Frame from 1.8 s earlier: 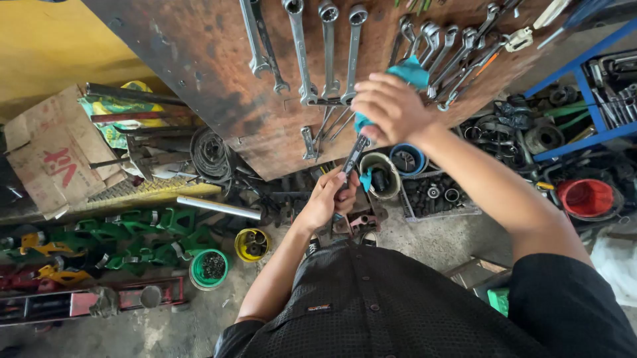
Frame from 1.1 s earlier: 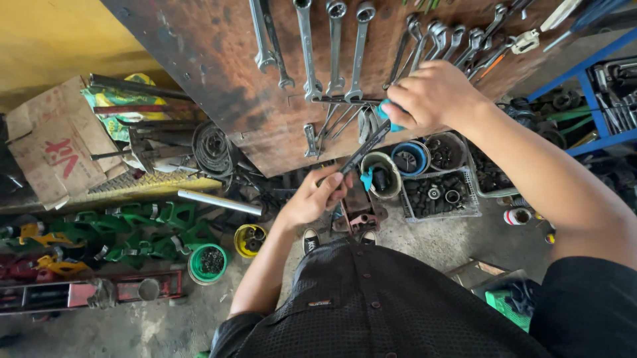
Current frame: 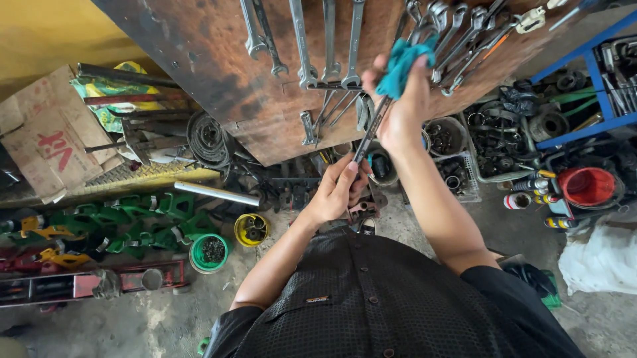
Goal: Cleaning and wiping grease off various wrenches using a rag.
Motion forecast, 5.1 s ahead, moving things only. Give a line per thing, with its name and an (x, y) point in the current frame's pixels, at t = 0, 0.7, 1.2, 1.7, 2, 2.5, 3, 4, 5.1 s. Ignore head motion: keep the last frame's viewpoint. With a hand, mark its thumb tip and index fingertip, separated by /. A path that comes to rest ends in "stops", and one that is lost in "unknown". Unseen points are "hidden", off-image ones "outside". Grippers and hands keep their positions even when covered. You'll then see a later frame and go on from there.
teal cleaning rag: (402, 66) (352, 132) (319, 163) (329, 167) (346, 156) (333, 146) (353, 139) (305, 171) (294, 30)
long steel combination wrench: (374, 124) (342, 91) (285, 92) (288, 107) (268, 121) (260, 128) (296, 147) (283, 131) (273, 76)
left hand: (354, 164)/(367, 172) (340, 96)/(352, 88) (268, 52)/(294, 65) (267, 61)/(295, 72) (211, 91)/(240, 87) (198, 120)/(218, 106) (271, 149)/(281, 138) (266, 85)/(280, 109) (270, 20)/(275, 31)
right hand: (430, 62)/(406, 51) (358, 129)/(344, 134) (319, 163)/(316, 166) (312, 178)/(316, 186) (344, 153)/(338, 162) (337, 137)/(321, 123) (360, 109)/(357, 127) (295, 174)/(304, 181) (289, 33)/(295, 13)

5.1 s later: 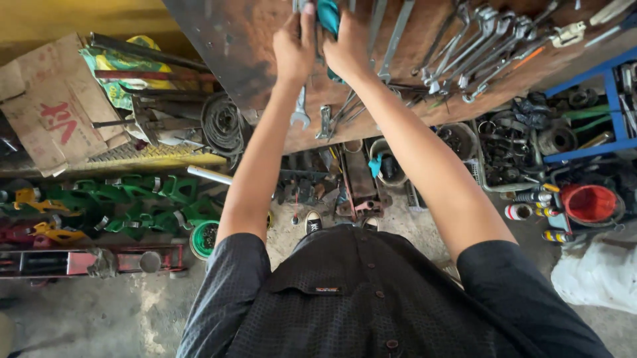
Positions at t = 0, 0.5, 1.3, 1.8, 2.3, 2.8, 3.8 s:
teal cleaning rag: (329, 18) (323, 3) (382, 96) (402, 130) (412, 145) (416, 155) (412, 158)
long steel combination wrench: (303, 65) (299, 53) (298, 38) (305, 28) (314, 28) outside outside
large steel combination wrench: hidden hidden (373, 106) (397, 131) (408, 154) (414, 162) (409, 167)
shorter silver combination wrench: hidden (276, 1) outside outside outside (293, 6) hidden
left hand: (308, 6)/(310, 17) (303, 6)/outside (304, 3)/(303, 3) outside outside outside outside
right hand: (323, 21)/outside (316, 1)/outside (374, 92)/(374, 86) (396, 122)/(394, 120) (408, 139)/(407, 137) (412, 148)/(411, 146) (407, 153)/(403, 151)

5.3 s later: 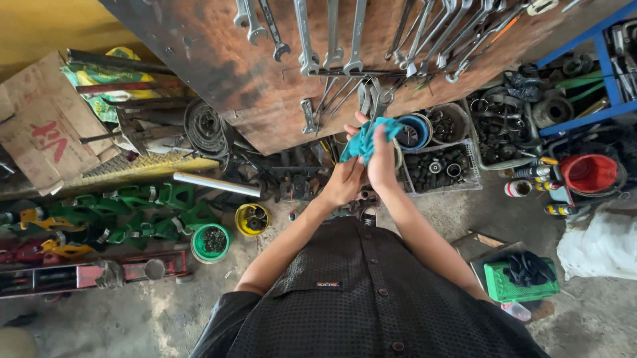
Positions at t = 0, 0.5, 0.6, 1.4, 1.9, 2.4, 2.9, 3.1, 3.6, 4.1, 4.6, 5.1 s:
teal cleaning rag: (368, 137) (422, 97) (422, 99) (431, 86) (376, 106) (341, 150) (329, 185) (355, 164) (341, 145) (342, 178) (333, 169) (344, 196)
large steel combination wrench: (368, 139) (393, 136) (390, 138) (396, 137) (376, 96) (325, 121) (307, 127) (305, 120) (339, 162) (344, 168) (348, 172) (349, 169)
left hand: (362, 159)/(365, 171) (378, 164)/(381, 180) (377, 164)/(381, 181) (379, 164)/(381, 182) (326, 131)/(355, 158) (316, 66)/(330, 85) (278, 50)/(292, 69) (264, 58)/(280, 64) (335, 86)/(351, 84) (352, 94)/(367, 96) (354, 97)/(369, 104) (356, 97)/(374, 102)
right hand: (383, 126)/(361, 117) (412, 91)/(407, 74) (423, 93)/(402, 77) (427, 74)/(410, 89) (368, 102)/(360, 116) (330, 151)/(327, 158) (327, 187)/(325, 185) (349, 161)/(341, 167) (331, 144)/(325, 116) (330, 226)/(322, 207) (344, 152)/(339, 142) (346, 206)/(333, 180)

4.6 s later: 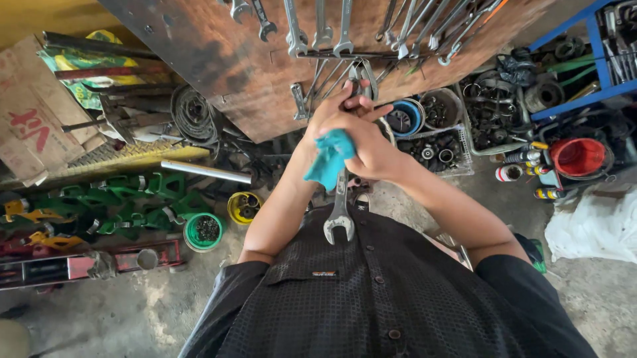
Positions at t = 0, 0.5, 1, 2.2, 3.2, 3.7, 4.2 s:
teal cleaning rag: (330, 157) (342, 185) (342, 195) (382, 135) (383, 56) (344, 95) (335, 110)
large steel combination wrench: (346, 159) (347, 156) (342, 134) (412, 88) (374, 95) (355, 64) (343, 75)
left hand: (350, 81)/(366, 88) (352, 80)/(371, 85) (342, 52)/(364, 56) (374, 165)/(391, 175) (364, 148)/(375, 152) (349, 134)/(360, 137) (343, 124)/(343, 144)
right hand: (342, 139)/(336, 129) (345, 194)/(331, 168) (353, 216)/(331, 184) (379, 136)/(386, 106) (382, 54)/(384, 35) (340, 95)/(346, 78) (334, 115)/(332, 101)

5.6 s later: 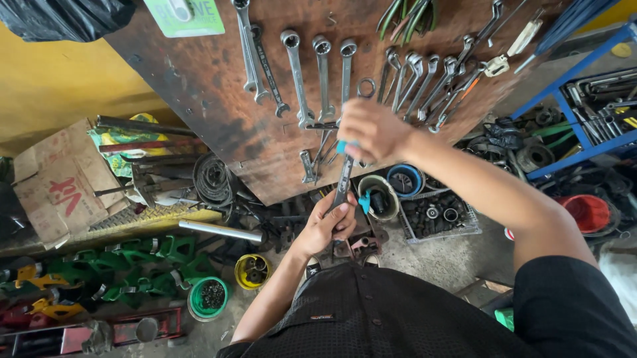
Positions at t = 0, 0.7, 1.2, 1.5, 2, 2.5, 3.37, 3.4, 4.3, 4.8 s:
teal cleaning rag: (344, 147) (363, 129) (349, 213) (332, 198) (352, 131) (304, 141) outside outside (218, 267) (259, 218)
large steel combination wrench: (349, 159) (359, 157) (317, 197) (348, 218) (342, 171) (308, 185) outside outside (217, 239) (272, 204)
left hand: (345, 205)/(354, 205) (347, 214)/(355, 215) (293, 174)/(302, 178) (324, 141)/(323, 175) (336, 204)/(348, 217) (310, 229)/(320, 238) outside/(207, 353) outside (240, 277)/(257, 276) (283, 248)/(296, 253)
right hand: (344, 146)/(348, 137) (362, 130)/(366, 116) (331, 194)/(348, 214) (325, 167)/(332, 206) (361, 101)/(344, 126) (300, 123)/(296, 125) outside outside (222, 271)/(205, 258) (267, 224)/(244, 206)

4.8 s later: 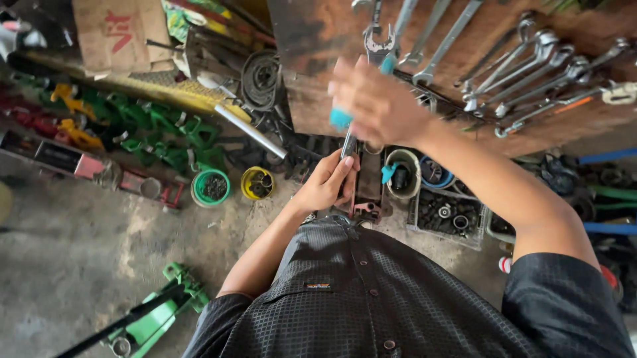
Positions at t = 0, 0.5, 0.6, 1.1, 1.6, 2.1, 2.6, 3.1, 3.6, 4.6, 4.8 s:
teal cleaning rag: (343, 116) (405, 85) (411, 84) (456, 35) (429, 60) (452, 51) (421, 100) (467, 80) (429, 104) (527, 95) (508, 97)
large steel combination wrench: (360, 109) (404, 110) (413, 114) (420, 116) (407, 103) (419, 104) (429, 86) (438, 134) (419, 133) (437, 125) (442, 154)
left hand: (349, 158)/(357, 169) (378, 166)/(380, 175) (384, 166)/(383, 175) (387, 162)/(378, 173) (388, 152)/(387, 163) (397, 157)/(397, 167) (409, 143)/(411, 155) (401, 111)/(400, 127) (426, 73)/(429, 74) (341, 95)/(370, 100) (400, 170)/(403, 177)
right hand: (348, 126)/(335, 98) (414, 82)/(417, 70) (421, 81)/(429, 77) (476, 21)/(445, 46) (459, 45)/(410, 59) (465, 41)/(431, 46) (427, 89)/(401, 101) (475, 72)/(453, 88) (433, 91)/(418, 108) (513, 94)/(515, 95) (494, 94)/(499, 97)

